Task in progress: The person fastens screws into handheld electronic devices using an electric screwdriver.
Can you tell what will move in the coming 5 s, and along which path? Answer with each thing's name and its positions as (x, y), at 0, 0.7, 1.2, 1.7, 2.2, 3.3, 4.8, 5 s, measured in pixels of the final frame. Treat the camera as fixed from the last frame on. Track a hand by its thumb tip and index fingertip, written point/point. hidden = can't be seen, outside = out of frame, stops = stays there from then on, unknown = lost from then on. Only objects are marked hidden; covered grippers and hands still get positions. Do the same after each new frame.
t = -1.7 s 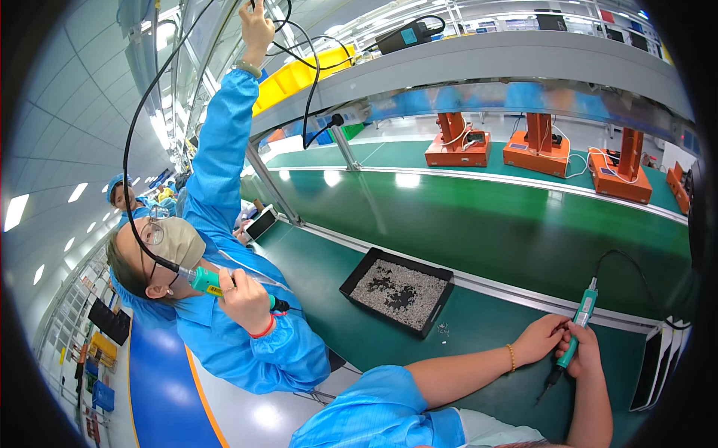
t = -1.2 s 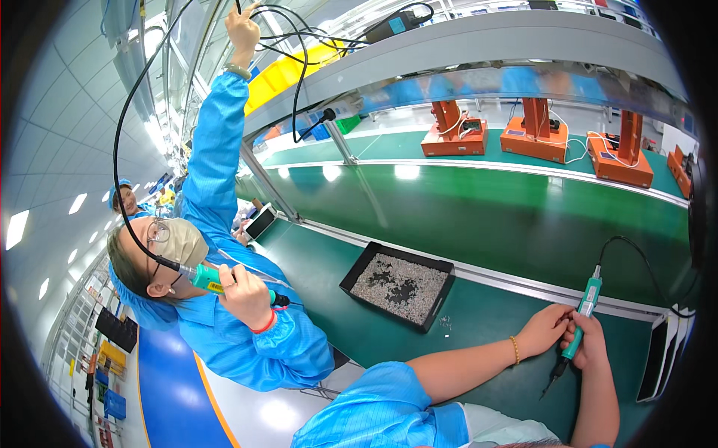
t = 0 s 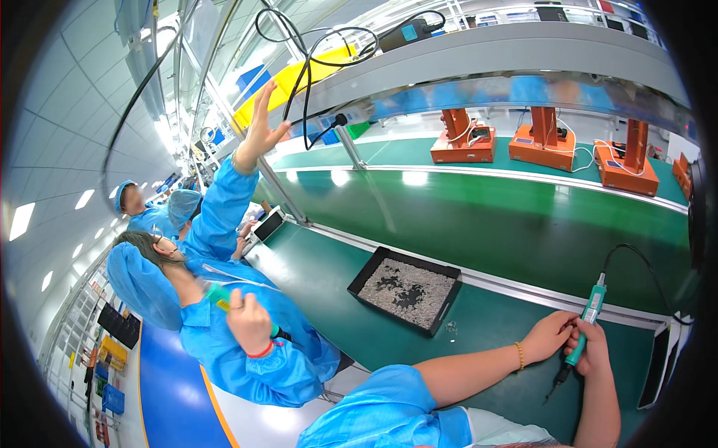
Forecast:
left hand: (570, 328)/(577, 316) (569, 326)/(576, 314) (567, 328)/(576, 315) (570, 328)/(577, 320) (554, 314)/(556, 315) (562, 322)/(569, 318) (559, 325)/(565, 315) (569, 327)/(577, 315)
right hand: (581, 320)/(580, 325) (581, 320)/(578, 324) (578, 321)/(575, 324) (579, 324)/(574, 323) (568, 313)/(565, 323) (566, 316)/(563, 319) (565, 320)/(563, 321) (577, 323)/(575, 325)

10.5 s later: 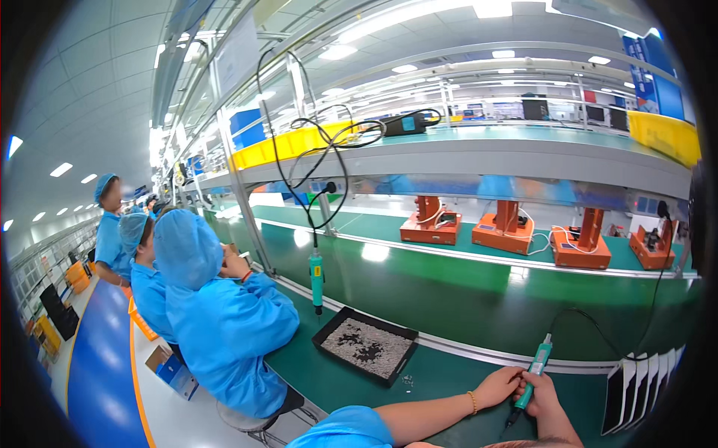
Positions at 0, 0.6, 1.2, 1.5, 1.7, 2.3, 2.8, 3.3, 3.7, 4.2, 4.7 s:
teal corded electric screwdriver: (532, 377) (533, 379) (533, 380) (533, 377) (531, 379) (531, 369) (529, 363) (531, 369) (536, 379) (527, 379) (517, 379)
left hand: (521, 379)/(527, 371) (519, 380)/(526, 371) (519, 381)/(527, 372) (519, 381)/(526, 373) (518, 381)/(525, 372) (515, 374)/(523, 361) (502, 381)/(508, 362) (527, 357)/(524, 347) (535, 375)/(537, 366) (523, 377)/(526, 365) (510, 369)/(511, 368)
right hand: (528, 374)/(526, 376) (528, 376)/(526, 378) (527, 376)/(526, 378) (526, 376)/(525, 378) (525, 377)/(524, 378) (526, 364)/(520, 367) (530, 354)/(525, 358) (531, 364)/(526, 365) (535, 373)/(529, 372) (523, 373)/(516, 371) (517, 368)/(511, 368)

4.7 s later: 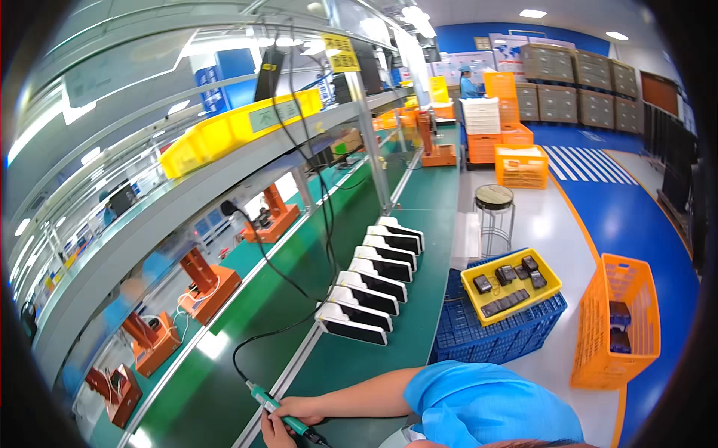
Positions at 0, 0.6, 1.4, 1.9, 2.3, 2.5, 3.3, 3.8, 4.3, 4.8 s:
left hand: (272, 418)/(274, 414) (272, 416)/(275, 411) (276, 415)/(268, 409) (275, 416)/(266, 409) (275, 416)/(267, 410) (275, 416)/(267, 410) (274, 417)/(273, 411) (278, 416)/(271, 408) (281, 413)/(271, 405) (288, 410)/(278, 403)
right hand: (270, 416)/(268, 421) (270, 415)/(269, 419) (271, 414)/(269, 419) (270, 414)/(270, 419) (270, 415)/(270, 419) (270, 415)/(270, 420) (270, 415)/(269, 420) (274, 416)/(272, 420) (277, 414)/(275, 416) (282, 410)/(281, 413)

